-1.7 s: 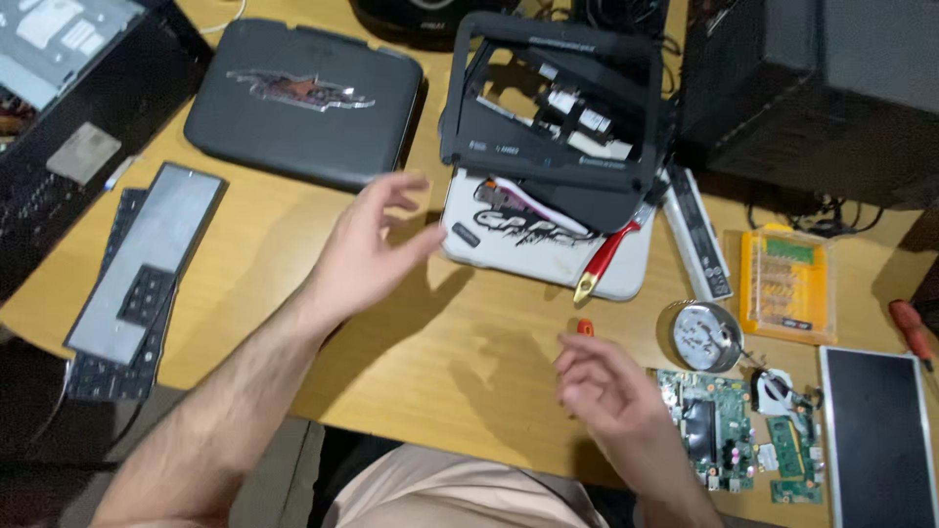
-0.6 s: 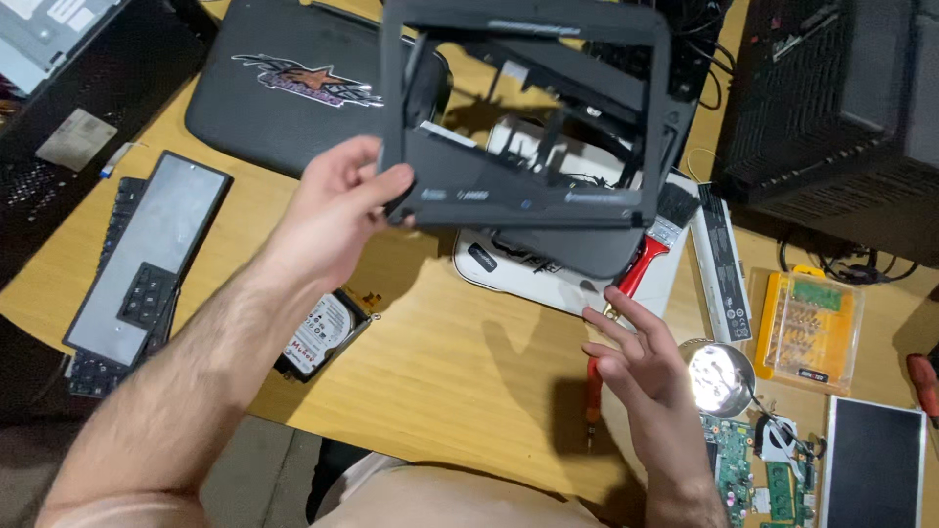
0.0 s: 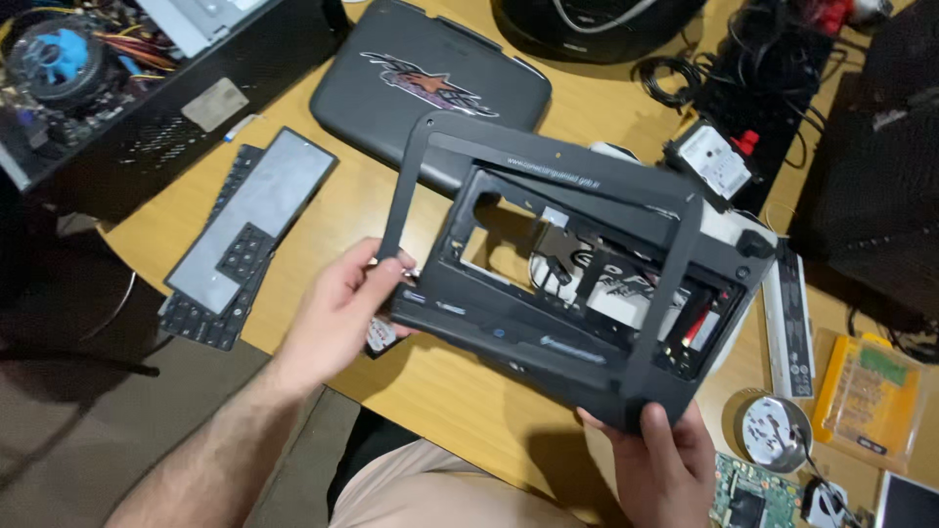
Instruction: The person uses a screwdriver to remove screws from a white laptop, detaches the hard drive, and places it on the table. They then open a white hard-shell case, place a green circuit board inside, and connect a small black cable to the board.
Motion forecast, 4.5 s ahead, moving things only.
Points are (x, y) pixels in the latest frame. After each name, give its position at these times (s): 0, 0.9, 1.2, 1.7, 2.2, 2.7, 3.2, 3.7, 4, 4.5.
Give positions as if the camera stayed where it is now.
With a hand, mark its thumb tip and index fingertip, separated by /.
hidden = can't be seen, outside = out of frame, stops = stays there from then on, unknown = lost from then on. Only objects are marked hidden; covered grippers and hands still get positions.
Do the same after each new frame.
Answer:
black screen bezel: (537, 255) (440, 103) (445, 110) stops
black laptop palmrest frame: (584, 293) (535, 342) (524, 321) (437, 179) (396, 127) (408, 114) (397, 102) stops
red-handled paintbrush: (698, 320) (698, 320) (698, 320) (698, 320) (698, 320) (698, 320) (698, 320) (734, 309) (703, 354) (790, 474)
pink and white toothbrush: (625, 242) (625, 242) (625, 242) (625, 242) (625, 242) (625, 242) (625, 242) (625, 242) (625, 242) (666, 367)
left hand: (397, 267)/(414, 271) (353, 99)/(334, 64) (366, 192)/(367, 229) (340, 227)/(350, 212) (335, 187)/(334, 164) (374, 209)/(295, 117) (378, 227)/(314, 145) (565, 340)/(577, 305) (591, 280)/(642, 238) (627, 378)/(672, 389)
right hand: (655, 410)/(647, 369) (641, 422)/(638, 390) (633, 407)/(621, 379) (554, 403)/(534, 351) (542, 413)/(513, 388) (554, 414)/(528, 389) (649, 371)/(661, 354) (681, 371)/(718, 339) (674, 423)/(726, 360) (736, 516)/(734, 457)

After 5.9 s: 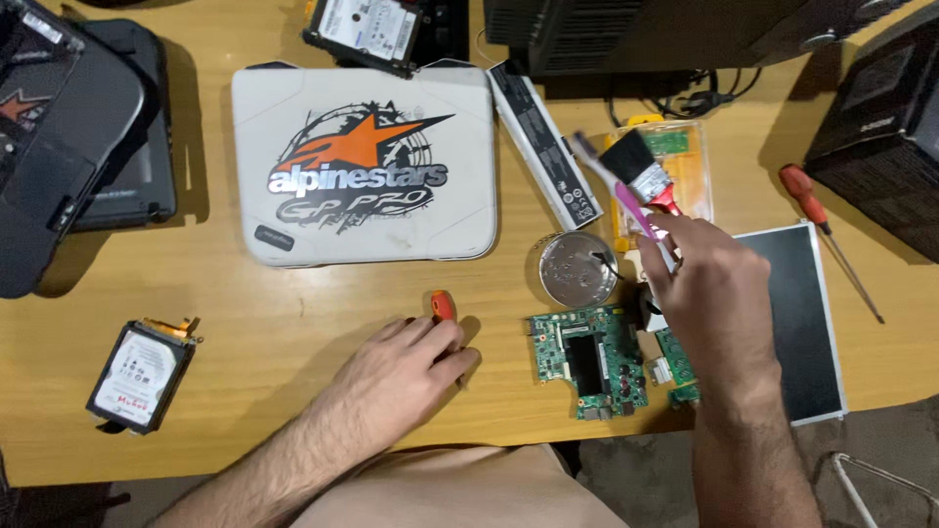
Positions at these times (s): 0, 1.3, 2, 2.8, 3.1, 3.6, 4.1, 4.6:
pink and white toothbrush: (628, 199) (594, 190) stops
small orange screwdriver: (446, 320) (458, 330) (504, 296) (500, 326) (498, 323) (496, 327) (505, 419) (509, 411)
hard drive with red handwriting: (142, 377) (142, 356) (42, 374) stops
hard drive with white label: (367, 25) (367, 25) (367, 25) (356, 46) (381, 22) (370, 24) stops
white laptop shell with star logo: (364, 164) (364, 164) (358, 170) (355, 213) (354, 209) (336, 241) (350, 343) (351, 344)
left hand: (451, 370)/(465, 359) (170, 371)/(122, 335) (262, 272)/(224, 214) (315, 97)/(333, 42) (378, 71)/(354, 31) (343, 269)/(299, 166) (337, 458)/(347, 327) (331, 471)/(344, 350)
right hand: (637, 239)/(655, 218) (452, 337)/(432, 342) (487, 295)/(486, 251) (481, 326)/(484, 279) (471, 328)/(478, 285) (456, 339)/(471, 291) (445, 441)/(479, 362) (444, 422)/(479, 360)

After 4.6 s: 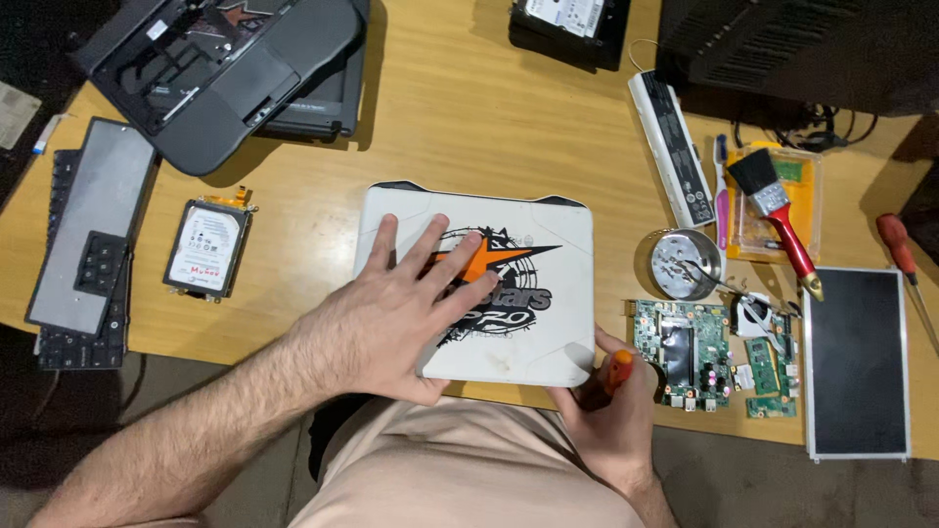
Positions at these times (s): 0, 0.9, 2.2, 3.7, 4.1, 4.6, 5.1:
small orange screwdriver: (616, 374) (627, 366) (628, 364) (625, 367) (617, 370) (614, 372) (596, 280)
white laptop shell with star logo: (475, 285) (479, 285) (471, 278) (479, 241) (479, 237) (475, 229) (483, 236)
left hand: (440, 395)/(491, 278) (371, 291)/(376, 248) (333, 204)/(370, 180) (337, 112)/(374, 145) (351, 133)/(351, 177) (346, 137)/(355, 137) (419, 248)/(371, 170)
right hand: (545, 376)/(585, 326) (557, 380)/(614, 347) (553, 374)/(602, 319) (550, 375)/(600, 324) (544, 375)/(592, 322) (541, 375)/(587, 325) (535, 291)/(615, 231)

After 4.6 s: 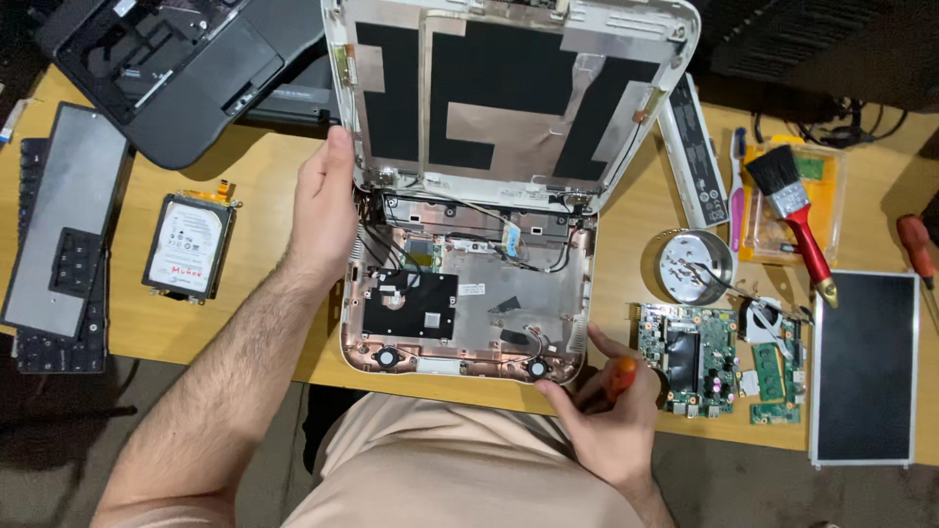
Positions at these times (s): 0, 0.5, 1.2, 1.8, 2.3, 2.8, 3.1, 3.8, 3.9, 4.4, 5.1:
small orange screwdriver: (619, 378) (606, 288) (587, 264) (637, 293) (617, 274) stops
white laptop shell with star logo: (477, 227) (486, 238) (483, 231) (495, 240) stops
green motherboard: (687, 358) (687, 358) (687, 358) (687, 358) (687, 358) (687, 358) (687, 358) (687, 358) (687, 358) (697, 363) (708, 416)
left hand: (339, 131)/(350, 127) (418, 251)/(367, 167) (444, 280)/(385, 183) (388, 285)/(358, 227) (414, 326)/(401, 310) (370, 300)/(373, 297) (371, 294)/(372, 286) (612, 402)/(612, 362) (655, 396)/(663, 343) (654, 378)/(672, 330) (660, 424)/(651, 383)
right hand: (543, 381)/(593, 329) (540, 297)/(627, 237) (536, 285)/(585, 262) (622, 303)/(624, 297) (624, 307)/(636, 272) (558, 369)/(570, 373) (551, 378)/(559, 376) (636, 465)/(643, 468) (654, 463)/(656, 467) (658, 446)/(659, 454) (790, 452)/(759, 399)

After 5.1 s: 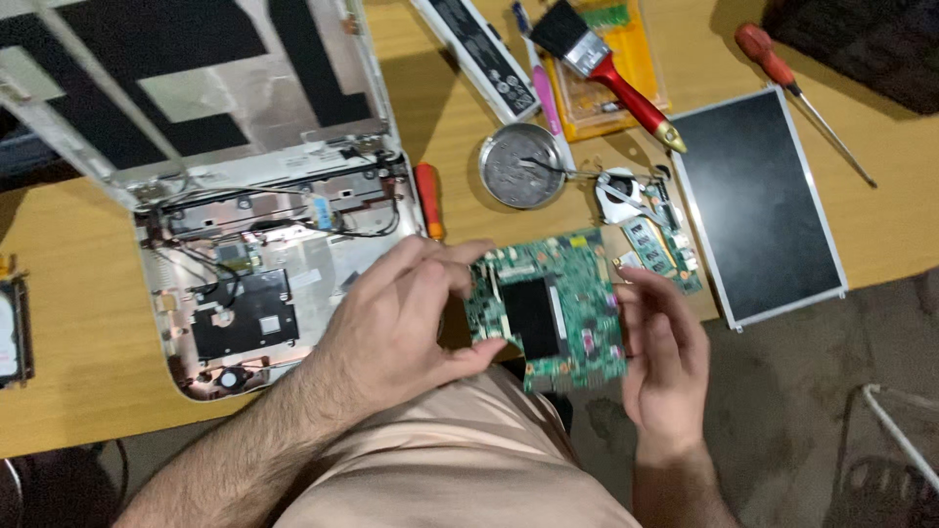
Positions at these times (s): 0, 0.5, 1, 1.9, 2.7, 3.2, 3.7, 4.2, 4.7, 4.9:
green motherboard: (546, 312) (478, 298) (376, 369) (324, 352) (360, 388) (339, 344) (322, 338) (336, 332) stops
thin black cables: (194, 264) (194, 264) (194, 264) (194, 264) (206, 253) (178, 214) (190, 221) (205, 223) (218, 235) (233, 240)
left hand: (503, 339)/(454, 298) (382, 399)/(367, 313) (283, 413)/(306, 373) (237, 361)/(267, 335) (210, 262)/(192, 242) (198, 206)/(168, 173) (204, 212)/(186, 202) (199, 209)/(185, 210) (224, 230)/(222, 193) (245, 239)/(241, 199)
right hand: (661, 319)/(633, 278) (516, 310)/(533, 260) (397, 435)/(402, 371) (306, 418)/(219, 325) (322, 447)/(251, 363) (295, 402)/(238, 313) (252, 407)/(243, 302) (325, 243)/(342, 229) (321, 223)/(329, 221) (319, 221)/(322, 218)

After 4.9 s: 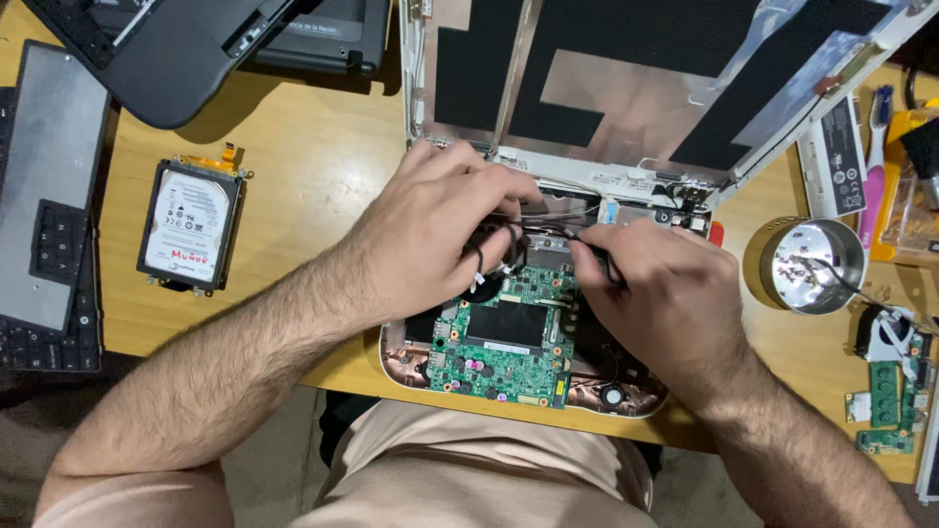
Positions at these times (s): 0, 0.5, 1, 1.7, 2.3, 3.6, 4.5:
green motherboard: (502, 331) (502, 331) (496, 329) (498, 325) (496, 323) (453, 308) (441, 308)
thin black cables: (502, 235) (508, 208) (510, 200) stops
left hand: (502, 233)/(530, 195) (496, 204)/(521, 192) (505, 196)/(527, 195) (502, 195)/(528, 190) (508, 197)/(527, 191) (506, 191)/(528, 190) (514, 194)/(535, 183)
right hand: (583, 242)/(583, 237) (492, 430)/(500, 344) (465, 398)/(470, 330) (457, 394)/(468, 333) (449, 403)/(468, 342) (414, 357)/(427, 297) (417, 352)/(433, 295)

